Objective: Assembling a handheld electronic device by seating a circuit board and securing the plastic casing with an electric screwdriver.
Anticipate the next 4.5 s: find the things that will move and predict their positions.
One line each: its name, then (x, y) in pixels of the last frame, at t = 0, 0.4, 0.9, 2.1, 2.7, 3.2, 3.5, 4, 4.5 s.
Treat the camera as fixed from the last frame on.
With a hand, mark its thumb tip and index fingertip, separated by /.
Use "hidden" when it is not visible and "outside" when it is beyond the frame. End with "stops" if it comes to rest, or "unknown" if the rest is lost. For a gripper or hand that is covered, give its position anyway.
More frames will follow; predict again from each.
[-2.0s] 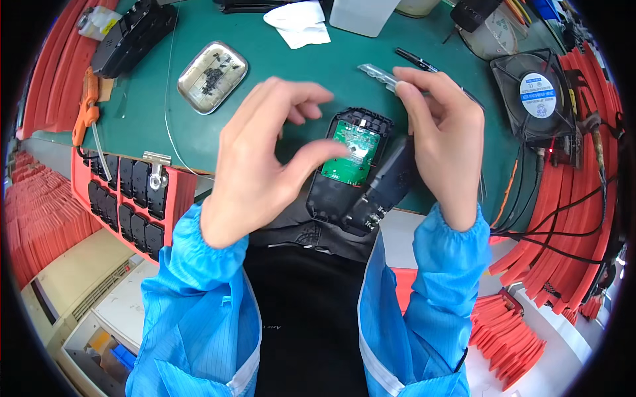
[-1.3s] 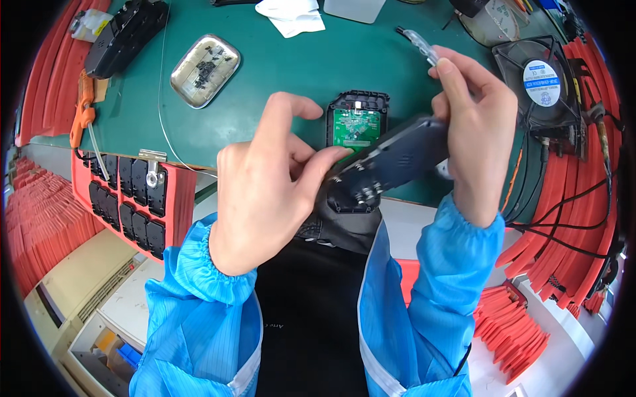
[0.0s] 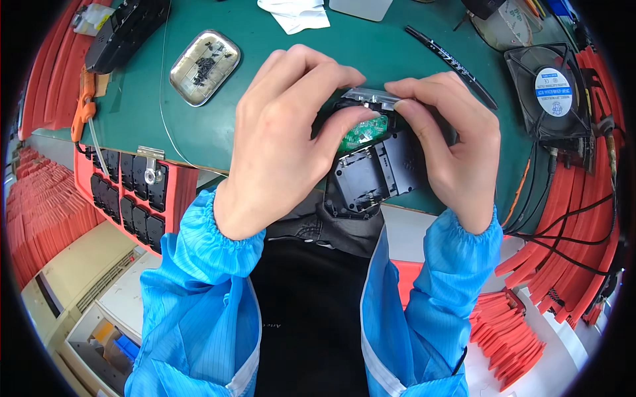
left hand: (350, 111)/(350, 79) (352, 109)/(354, 84) (344, 108)/(351, 93) (338, 134)/(357, 92) (338, 134)/(354, 97) stops
right hand: (405, 107)/(400, 91) (407, 110)/(403, 94) (407, 115)/(396, 100) (400, 108)/(394, 91) (396, 104)/(392, 89) (399, 107)/(396, 94) (399, 106)/(394, 94) (399, 107)/(397, 96) (391, 109)/(398, 98)

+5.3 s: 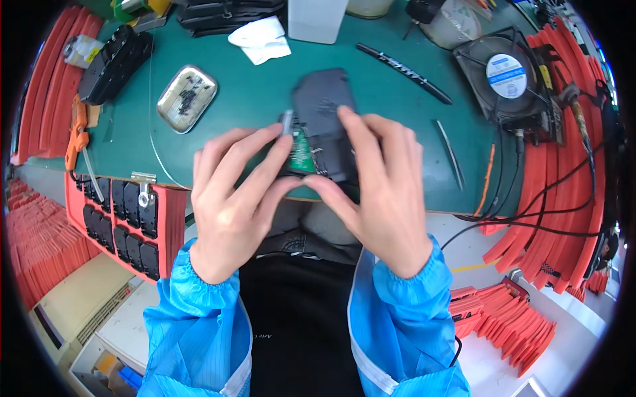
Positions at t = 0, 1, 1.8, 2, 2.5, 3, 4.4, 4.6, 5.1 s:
black device housing with green circuit board: (303, 159) (306, 150) (310, 144) (309, 142) (311, 143) (309, 145) (321, 147) stops
black back cover with speaker grille: (326, 121) (327, 104) (327, 104) (327, 104) (327, 104) (327, 104) (327, 104) (323, 102) (328, 97)
clear plastic end piece: (287, 123) (276, 132) (278, 122) stops
black marker pen: (405, 71) (397, 210) (380, 197) (382, 195) (362, 194) (398, 185) (399, 72) (413, 67) (413, 67)
black marker cap: hidden (316, 228) (299, 193) (300, 194) (301, 196) (295, 185) hidden hidden hidden
left hand: (286, 182)/(286, 139) (305, 236)/(294, 201) (288, 209)/(261, 195) (285, 213)/(258, 198) (283, 215)/(256, 200) (279, 205)/(256, 190) (290, 181)/(283, 133) (288, 178)/(279, 135) (293, 176)/(282, 132)
right hand: (319, 180)/(359, 107) (345, 220)/(359, 200) (334, 169)/(346, 162) (336, 167)/(343, 165) (326, 163)/(332, 161) (376, 170)/(402, 155) (415, 92)/(419, 65) (354, 144)/(354, 89) (380, 116)/(363, 95)

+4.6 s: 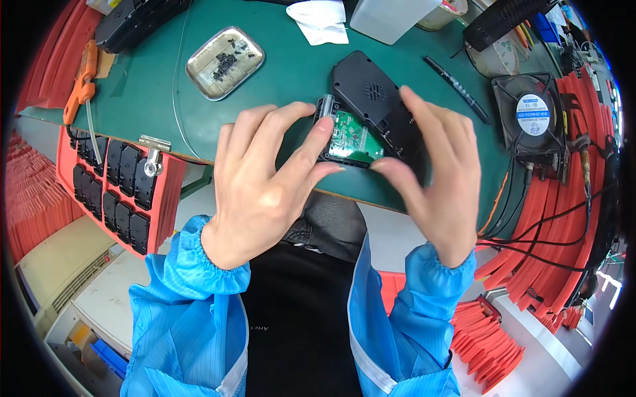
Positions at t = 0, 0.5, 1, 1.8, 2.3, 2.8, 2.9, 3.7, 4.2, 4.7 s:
black device housing with green circuit board: (360, 141) (364, 140) (366, 144) (368, 140) (361, 167) (364, 165) (364, 167) (376, 147) hidden hidden
black back cover with speaker grille: (378, 101) (381, 97) (381, 108) (379, 108) (368, 139) (373, 143) (372, 144) (379, 127) (359, 122) (357, 124)
black electric screwdriver: (502, 20) (502, 20) (502, 20) (502, 20) (502, 20) (502, 20) (502, 20) (502, 20) (502, 20) (565, 66)
left hand: (319, 170)/(325, 124) (325, 168)/(328, 122) (332, 168)/(337, 124) (332, 178)/(340, 132) (316, 168)/(311, 125) (314, 173)/(306, 123) (314, 176)/(309, 120) (338, 145)/(374, 86) (332, 162)/(358, 88) (335, 158)/(357, 88)
right hand: (394, 148)/(408, 95) (427, 127)/(410, 102) (422, 135)/(409, 107) (421, 139)/(408, 111) (393, 181)/(398, 128) (394, 183)/(398, 135) (392, 185)/(396, 138) (404, 155)/(402, 114) (573, 56)/(577, 48) (568, 23)/(563, 32)

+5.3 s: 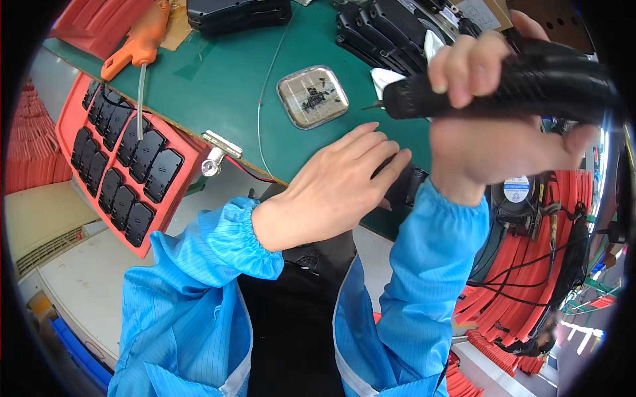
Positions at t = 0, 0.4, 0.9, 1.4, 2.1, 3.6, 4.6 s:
black back cover with speaker grille: (405, 186) (385, 166) (392, 175) (389, 177) (394, 177) (397, 180) (391, 165)
black electric screwdriver: (507, 89) (472, 64) (519, 200) (503, 195) (501, 175) (503, 144) (480, 110)
left hand: (377, 203)/(406, 158) (373, 189)/(397, 155) (369, 170)/(369, 154) (363, 172)/(370, 158) (372, 194)/(382, 164) (376, 202)/(388, 166) (375, 181)/(384, 150)
right hand: (606, 163)/(510, 5) (566, 90)/outside (593, 284)/(589, 188) (588, 279)/(575, 176) (579, 283)/(563, 102) (513, 127)/(506, 66) (560, 122)/(529, 84)

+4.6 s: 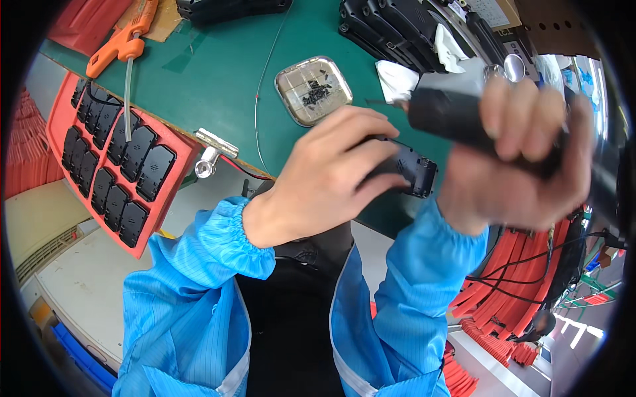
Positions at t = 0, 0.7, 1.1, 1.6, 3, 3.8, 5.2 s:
black electric screwdriver: (517, 131) (516, 211) (514, 216) (509, 221) (507, 84) (530, 183) (529, 183)
left hand: (383, 182)/(395, 150) (367, 166)/(379, 155) (373, 177)/(397, 150) (370, 186)/(406, 146) (371, 187)/(404, 149) (384, 173)/(386, 152) (386, 190)/(405, 142)
right hand: (588, 154)/(567, 112) (580, 253)/(581, 208) (572, 265)/(577, 208) (529, 256)/(555, 183) (548, 49)/(522, 34) (602, 218)/(602, 186) (564, 182)/(574, 129)

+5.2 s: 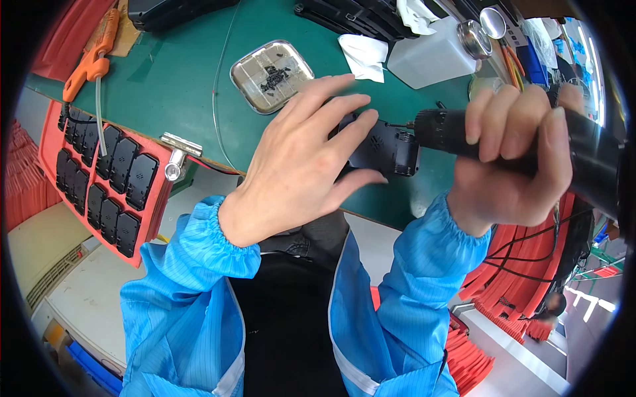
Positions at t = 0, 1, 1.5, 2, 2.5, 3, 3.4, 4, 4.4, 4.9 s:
black back cover with speaker grille: (378, 147) (382, 147) (384, 150) (356, 130) (372, 146) (372, 146) (379, 147) (380, 147) (380, 145) (383, 151)
black electric screwdriver: (522, 144) (523, 124) (517, 83) outside (521, 185) (516, 189) (518, 209) (510, 208) (511, 202) (535, 186)
left hand: (364, 171)/(376, 117) (364, 171)/(374, 118) (354, 173)/(377, 118) (349, 164)/(372, 126) (348, 143)/(348, 124) (344, 151)/(353, 135) (357, 173)/(380, 117) (355, 175)/(377, 120) (358, 173)/(378, 118) (361, 179)/(386, 120)
right hand: (565, 139)/(566, 72) (523, 95)/(526, 44) (565, 62)/(533, 31) outside (594, 249)/(603, 173) (581, 264)/(600, 178) (563, 258)/(581, 183) (524, 208)/(543, 160) (516, 192)/(535, 159) (597, 212)/(600, 156)

